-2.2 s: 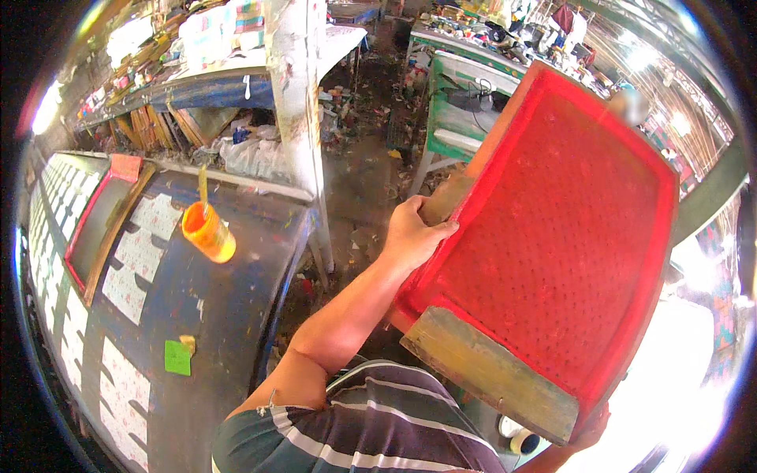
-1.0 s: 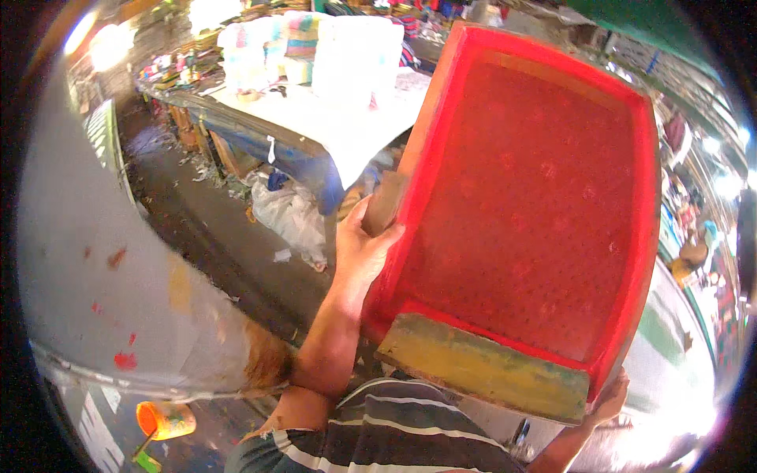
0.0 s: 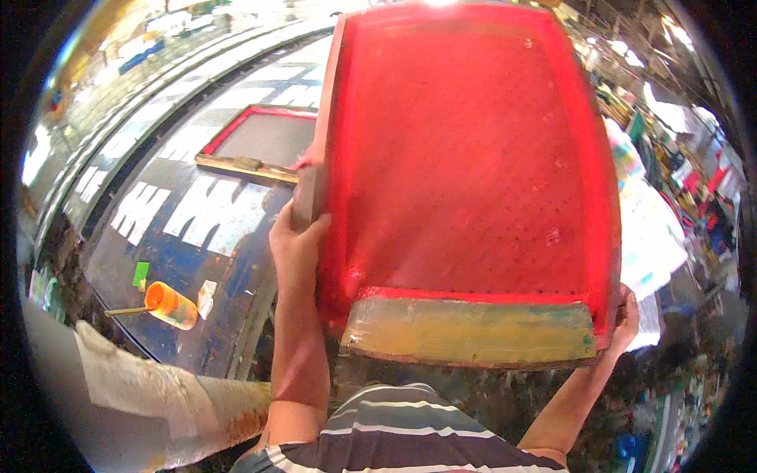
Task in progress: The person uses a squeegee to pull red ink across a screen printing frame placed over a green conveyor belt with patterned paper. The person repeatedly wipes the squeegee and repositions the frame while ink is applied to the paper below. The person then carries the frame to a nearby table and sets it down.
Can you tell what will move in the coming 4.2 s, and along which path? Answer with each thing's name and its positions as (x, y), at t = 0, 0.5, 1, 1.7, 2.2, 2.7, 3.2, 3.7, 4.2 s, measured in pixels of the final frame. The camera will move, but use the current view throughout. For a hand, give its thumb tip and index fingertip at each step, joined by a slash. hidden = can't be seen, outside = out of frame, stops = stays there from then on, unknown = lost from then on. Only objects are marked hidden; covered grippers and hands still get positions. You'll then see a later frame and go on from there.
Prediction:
red screen printing frame: (464, 183) (405, 123) (364, 109) (386, 73) (397, 54) (399, 45) (410, 40) (409, 38) (429, 40)
wooden squeegee: (468, 331) (422, 223) (368, 192) (386, 126) (394, 95) (398, 77) (408, 65) (409, 59) (424, 55)
left hand: (324, 216)/(310, 197) (304, 164)/(295, 156) (275, 144)/(265, 139) (326, 89)/(319, 87) (357, 63)/(348, 63) (368, 51)/(360, 51) (385, 42)/(378, 43) (391, 38)/(387, 39) (404, 36)/(402, 36)
right hand: (635, 294)/(616, 283) (525, 164)/(514, 163) (447, 123)/(439, 125) (442, 80)/(437, 81) (437, 59)/(434, 60) (433, 48)/(430, 50) (437, 45)/(434, 46) (431, 42)/(429, 43) (450, 46)/(449, 47)

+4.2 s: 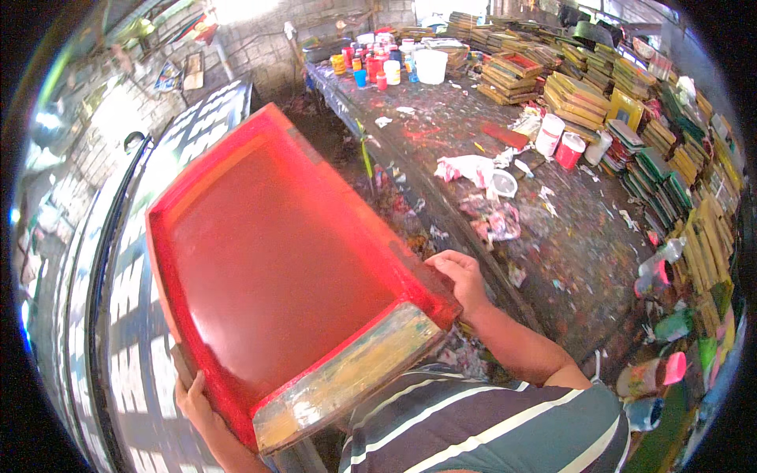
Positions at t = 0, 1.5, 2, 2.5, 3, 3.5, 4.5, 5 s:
red screen printing frame: (287, 272) (427, 111) stops
wooden squeegee: (349, 378) (383, 122) stops
dark red flat scraper card: (505, 135) (505, 135) (505, 135) (505, 135) (505, 135) (505, 135) (530, 162) (536, 124)
left hand: (201, 374)/(190, 361) (384, 97)/(388, 95) (397, 101)/(401, 97) (397, 101)/(402, 99) (394, 102)/(399, 98) (378, 94)/(379, 89) (296, 125)/(298, 123) (285, 127)/(287, 126)
right hand: (435, 260)/(425, 264) (447, 158)/(452, 161) (432, 149)/(442, 157) (433, 151)/(441, 157) (430, 151)/(437, 160) (485, 145)/(489, 149) (544, 168)/(543, 171) (554, 116)/(562, 131)

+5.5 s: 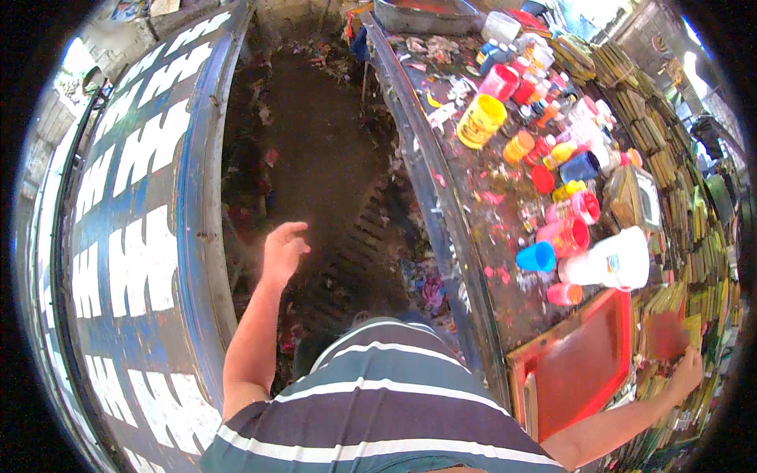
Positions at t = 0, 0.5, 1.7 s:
dark red flat scraper card: (665, 336) (576, 83) (411, 14)
left hand: (300, 241)/(305, 226) (295, 146)/(293, 136) outside
right hand: (692, 348)/(687, 353) (607, 72)/(610, 80) (426, 16)/(431, 11)

